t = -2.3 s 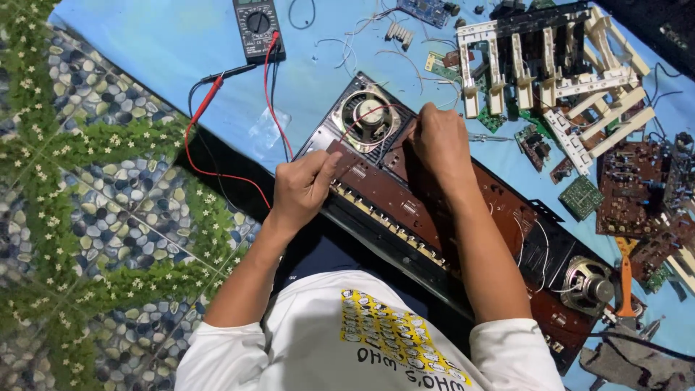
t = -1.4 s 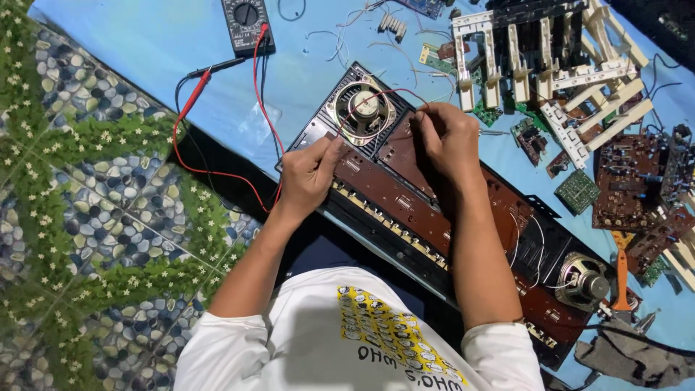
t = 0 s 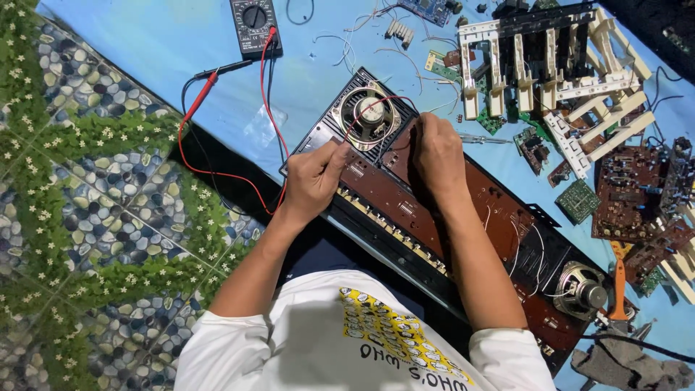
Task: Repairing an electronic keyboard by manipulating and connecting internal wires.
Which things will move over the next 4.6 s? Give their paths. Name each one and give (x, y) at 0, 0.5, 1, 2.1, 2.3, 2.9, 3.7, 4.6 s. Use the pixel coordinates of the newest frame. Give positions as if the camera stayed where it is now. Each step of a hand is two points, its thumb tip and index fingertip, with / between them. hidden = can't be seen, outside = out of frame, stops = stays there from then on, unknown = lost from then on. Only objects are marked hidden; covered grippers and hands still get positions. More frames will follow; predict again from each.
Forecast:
thin red wire: (382, 100) (385, 100) (394, 100) (383, 71) (378, 69) (364, 79) (343, 78) (337, 78)
left hand: (347, 144)/(335, 176) (350, 146)/(338, 176) (358, 144)/(344, 174) (332, 129)/(331, 155) (306, 133)/(314, 152) (308, 138)/(314, 156) (305, 148)/(311, 162) (295, 149)/(302, 162)
right hand: (417, 129)/(422, 118) (417, 125)/(418, 118) (420, 133)/(436, 101) (377, 159)/(369, 154) (372, 159)/(367, 153) (364, 165)/(356, 158) (378, 155)/(372, 144) (428, 113)/(427, 109)

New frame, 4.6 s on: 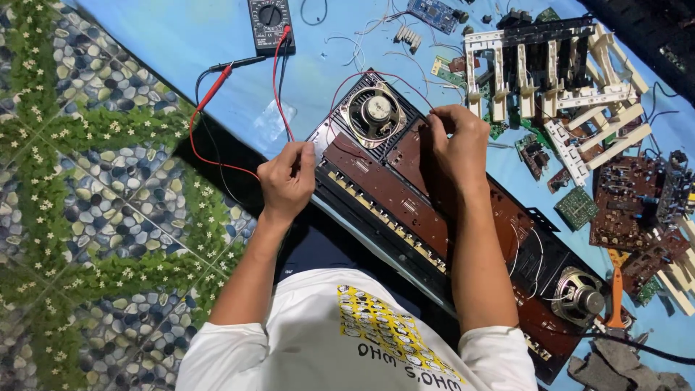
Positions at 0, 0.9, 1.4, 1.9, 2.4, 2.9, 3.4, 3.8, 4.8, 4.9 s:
thin red wire: (350, 78) (339, 85) (332, 87) (325, 91) (336, 90) (337, 90) (349, 100) (353, 103) (353, 95) (354, 87)
left hand: (307, 143)/(312, 156) (300, 143)/(306, 157) (307, 146)/(311, 160) (351, 178)/(344, 177) (363, 195)/(361, 187) (359, 196)/(363, 191) stops
right hand: (433, 117)/(432, 114) (424, 124)/(425, 125) (420, 126)/(421, 125) (397, 132)/(400, 118) (359, 160)/(360, 148) (361, 156)/(357, 150) (375, 159)/(373, 152) (370, 160)/(372, 152) (405, 146)/(404, 129) (444, 123)/(442, 112)

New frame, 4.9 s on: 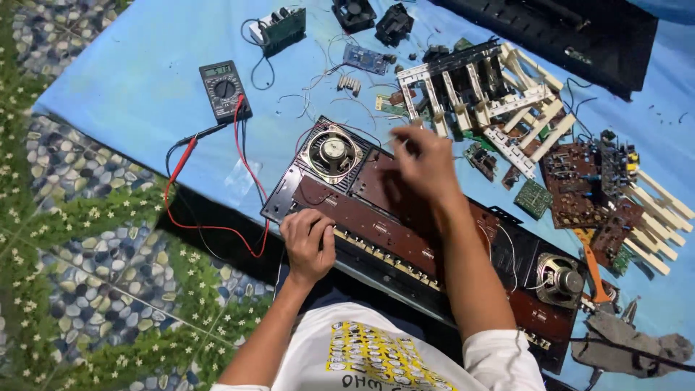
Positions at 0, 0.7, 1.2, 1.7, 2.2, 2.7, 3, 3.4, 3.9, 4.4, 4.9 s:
short white wire: hidden (389, 113) (402, 157) (423, 224) (397, 218) (384, 230) (380, 231) (379, 233) (376, 234) (384, 254) (417, 265)
short orange wire: hidden hidden (437, 193) (437, 193) (437, 193) (431, 196) (430, 200) (427, 199) (429, 129) hidden hidden
left hand: (330, 225)/(334, 220) (332, 225)/(337, 224) (366, 227)/(372, 219) (435, 231)/(435, 204) (405, 248)/(392, 263) (391, 258)/(380, 272) (389, 260)/(377, 275) (385, 259)/(375, 279) (384, 260)/(374, 279) (398, 264)/(383, 282) (405, 275)/(395, 286)
right hand: (393, 144)/(389, 135) (392, 140)/(393, 135) (532, 100)/(530, 93) (443, 202)/(441, 191) (438, 176)/(449, 173) (434, 171)/(431, 171) (426, 169)/(426, 171) (423, 170)/(423, 171) (417, 134)/(421, 126) (399, 249)/(387, 257) (442, 244)/(437, 251)

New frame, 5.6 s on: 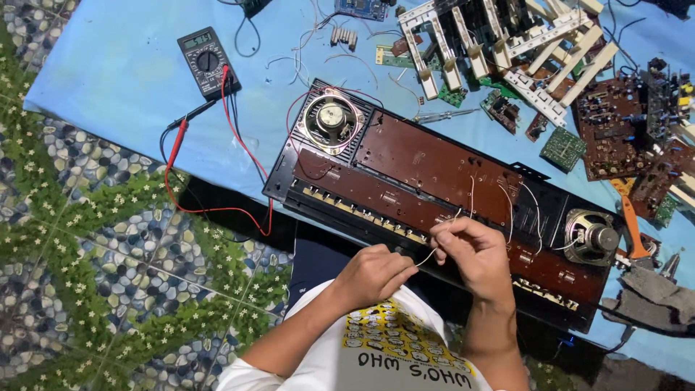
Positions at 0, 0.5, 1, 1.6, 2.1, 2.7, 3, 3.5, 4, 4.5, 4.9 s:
short white wire: (434, 250) (416, 239) (410, 257) (580, 248) (591, 273) (557, 297) (450, 285) (449, 284) (457, 284) (466, 282) (461, 298)
left hand: (412, 269)/(414, 265) (409, 266)/(413, 264) (396, 262)/(403, 268) (418, 261)/(420, 263) (414, 264)/(415, 266) (413, 272)/(412, 270) (428, 305)/(436, 278) (425, 290)/(428, 287) (426, 294)/(430, 291) (420, 290)/(426, 284) (418, 283)/(423, 279)
right hand: (442, 235)/(438, 235) (451, 217)/(475, 185) (427, 249)/(423, 249) (572, 248)/(575, 244) (607, 274)/(611, 275) (565, 293)/(574, 291) (470, 284)/(467, 273) (469, 281)/(478, 283) (490, 276)/(488, 276) (504, 280)/(506, 276) (510, 321)/(508, 317)

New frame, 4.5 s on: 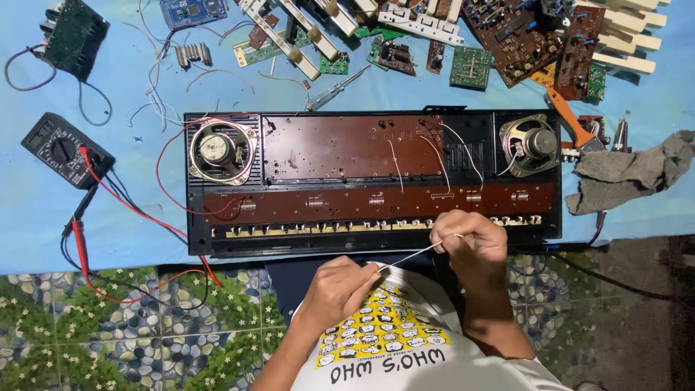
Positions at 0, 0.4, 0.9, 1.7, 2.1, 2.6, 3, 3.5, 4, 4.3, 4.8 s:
short white wire: (413, 255) (409, 278) (393, 253) (385, 244) (378, 245) (423, 219) (419, 203) (412, 195) stops
left hand: (374, 276)/(378, 269) (368, 273)/(372, 268) (353, 270)/(356, 267) (353, 255)/(356, 251) (370, 249)/(374, 243) (359, 242)/(364, 236) (353, 238)/(357, 233) (351, 238)/(354, 235) stops
right hand: (447, 242)/(448, 237) (456, 293)/(454, 288) (425, 220)/(426, 208) (439, 250)/(417, 250) (384, 245)/(382, 242) (407, 212)/(404, 210) (411, 200)/(409, 199) (407, 195)/(404, 195) (407, 196)/(406, 199) (408, 194)/(407, 197) (409, 189)/(408, 192)

